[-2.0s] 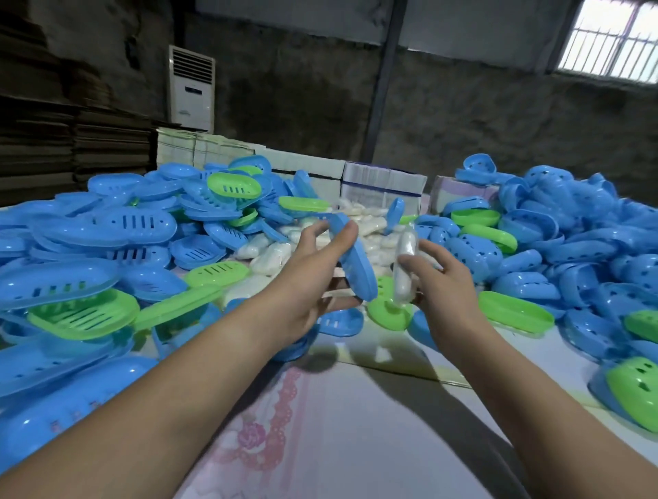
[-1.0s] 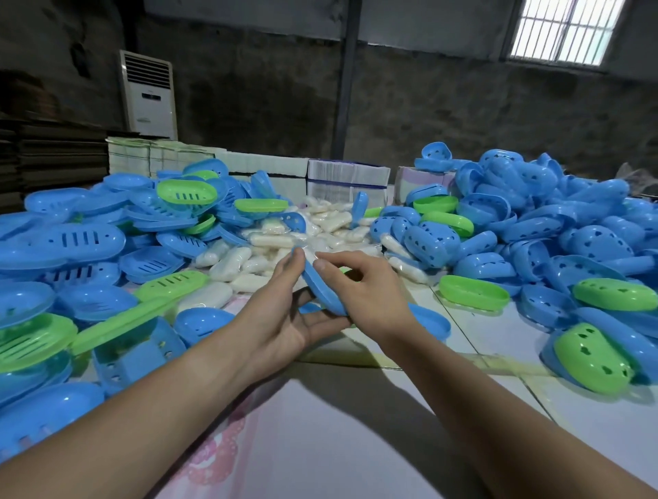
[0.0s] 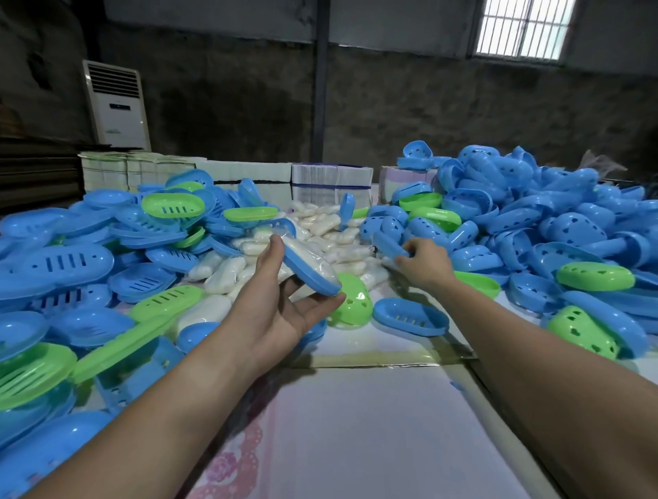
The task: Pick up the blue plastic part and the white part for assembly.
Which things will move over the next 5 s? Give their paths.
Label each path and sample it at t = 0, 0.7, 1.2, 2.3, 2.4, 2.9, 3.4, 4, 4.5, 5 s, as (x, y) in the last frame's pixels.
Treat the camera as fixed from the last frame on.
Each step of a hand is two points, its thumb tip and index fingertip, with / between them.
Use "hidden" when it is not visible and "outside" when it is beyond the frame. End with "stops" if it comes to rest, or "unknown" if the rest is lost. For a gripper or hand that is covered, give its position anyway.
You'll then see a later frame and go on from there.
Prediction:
blue slotted soap dish base: (307, 270) (309, 283) (310, 281) (324, 285) (324, 285) (327, 282) (324, 277) (328, 277) (321, 272) (324, 279)
white wrapped soap bar: (311, 259) (313, 272) (315, 276) (332, 281) (333, 281) hidden hidden hidden hidden hidden
blue perforated soap dish lid: (426, 235) (345, 267) (335, 268) (351, 273) (349, 275) (347, 276) (342, 272) (347, 273) (344, 269) (342, 274)
left hand: (286, 236)/(307, 245) (296, 249)/(309, 249) (300, 244)/(316, 243) (322, 255)/(332, 243) (320, 253)/(333, 245) (332, 260)/(329, 237) (327, 255)/(320, 231) (332, 260)/(325, 233) (328, 256)/(316, 232) (331, 259)/(315, 234)
right hand: (403, 258)/(403, 258) (353, 257)/(342, 251) (337, 287)/(328, 244) (341, 266)/(328, 243) (341, 270)/(328, 246) (337, 270)/(332, 240) (335, 269)/(330, 235) (335, 268)/(334, 236) (336, 267)/(335, 231) (338, 277)/(332, 241)

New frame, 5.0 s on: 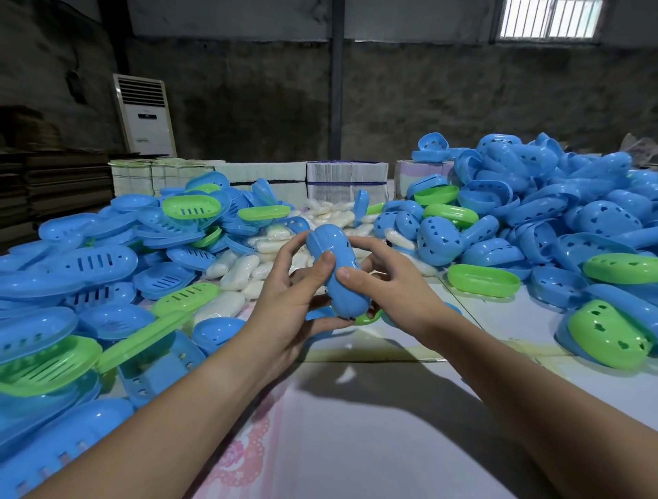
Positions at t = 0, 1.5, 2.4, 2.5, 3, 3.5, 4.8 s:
left hand: (334, 254)/(321, 230) (331, 250)/(345, 253) (327, 249)/(338, 260) (329, 250)/(337, 260) (339, 271)/(326, 226) (335, 273)/(328, 224) (343, 272)/(326, 219)
right hand: (341, 271)/(337, 237) (342, 265)/(335, 237) (332, 265)/(329, 258) (331, 265)/(328, 257) (341, 254)/(336, 241) stops

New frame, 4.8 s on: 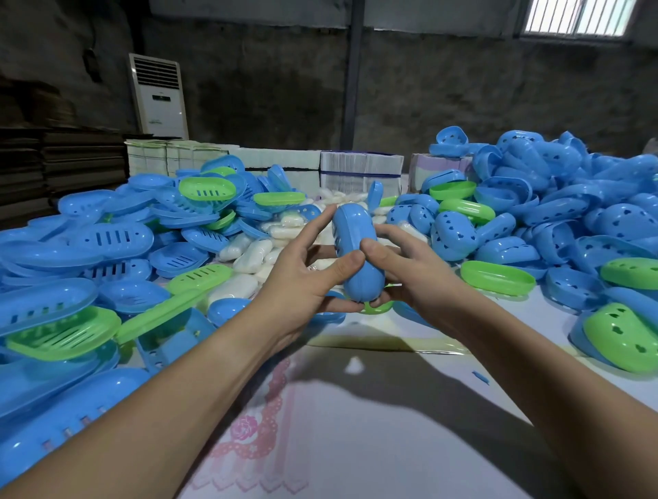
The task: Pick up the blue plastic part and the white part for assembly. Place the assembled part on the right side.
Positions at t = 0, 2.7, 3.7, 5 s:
blue slotted soap dish base: (180, 260) hidden hidden (207, 230)

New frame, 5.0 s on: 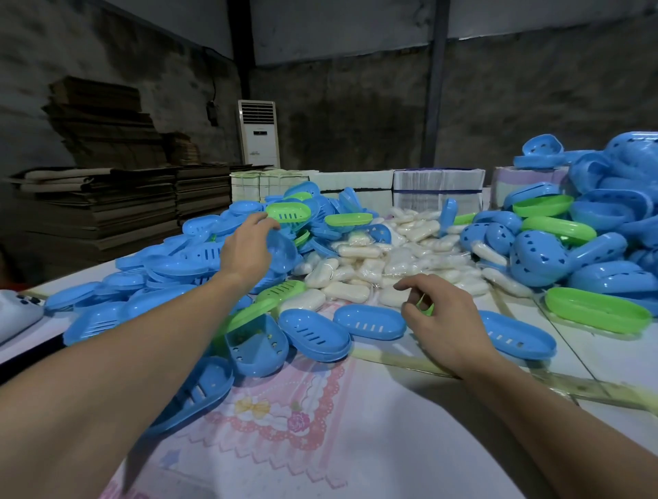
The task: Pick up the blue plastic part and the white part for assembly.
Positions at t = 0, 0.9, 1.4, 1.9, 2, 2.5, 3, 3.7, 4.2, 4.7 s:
blue slotted soap dish base: (280, 251) (363, 248) (360, 259) (363, 261) (371, 262) (396, 274) (403, 288) (389, 279) (395, 271) (393, 271)
white wrapped soap bar: hidden hidden hidden hidden (414, 295) (405, 261) (405, 262) (388, 263) (401, 261) (399, 262)
green perforated soap dish lid: (427, 308) (427, 308) (437, 323) (447, 323) (446, 322) (416, 318) stops
left hand: (248, 248)/(272, 227) (367, 269)/(377, 248) (348, 246)/(370, 237) (346, 234)/(358, 230) (355, 234)/(358, 226) (395, 254)/(387, 229) (406, 269)/(402, 247) (379, 248)/(395, 250) (383, 243)/(397, 242) (379, 241)/(394, 239)
right hand: (407, 306)/(394, 292) (429, 318)/(417, 291) (402, 296)/(408, 284) (390, 301)/(422, 298) (395, 274)/(423, 287) (400, 265)/(406, 266) (405, 267)/(406, 274) (401, 277)/(394, 262) (467, 254)/(477, 231) (523, 257)/(534, 243)

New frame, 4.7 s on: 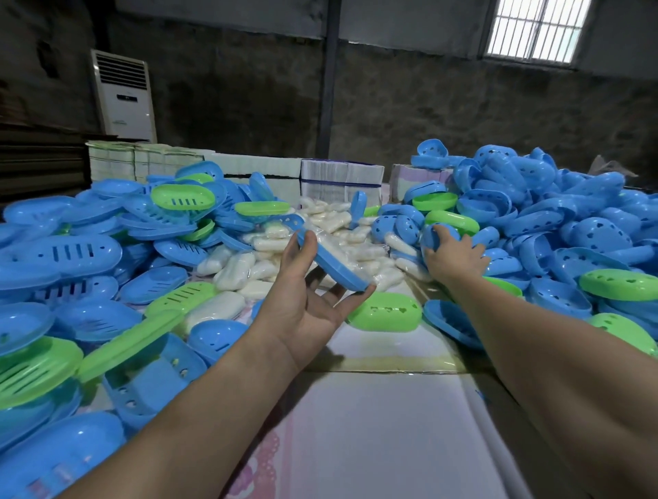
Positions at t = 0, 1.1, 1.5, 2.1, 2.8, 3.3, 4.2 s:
blue slotted soap dish base: (332, 265) (326, 261) (348, 278) (330, 259) (342, 260) (348, 263) (347, 264)
white wrapped soap bar: (338, 255) (354, 270) (361, 276) (342, 254) hidden hidden hidden
blue perforated soap dish lid: (439, 239) (347, 257) (368, 259) (368, 251) (363, 252) (362, 258) (359, 260)
left hand: (321, 233)/(328, 230) (333, 244)/(317, 222) (352, 251)/(339, 224) (329, 237)/(314, 214) (349, 244)/(331, 208) (359, 253)/(342, 209) (360, 252)/(343, 209)
right hand: (430, 246)/(437, 234) (344, 273)/(354, 226) (364, 265)/(358, 222) (362, 262)/(368, 214) (358, 277)/(367, 211) (362, 280)/(362, 215) (356, 282)/(363, 220)

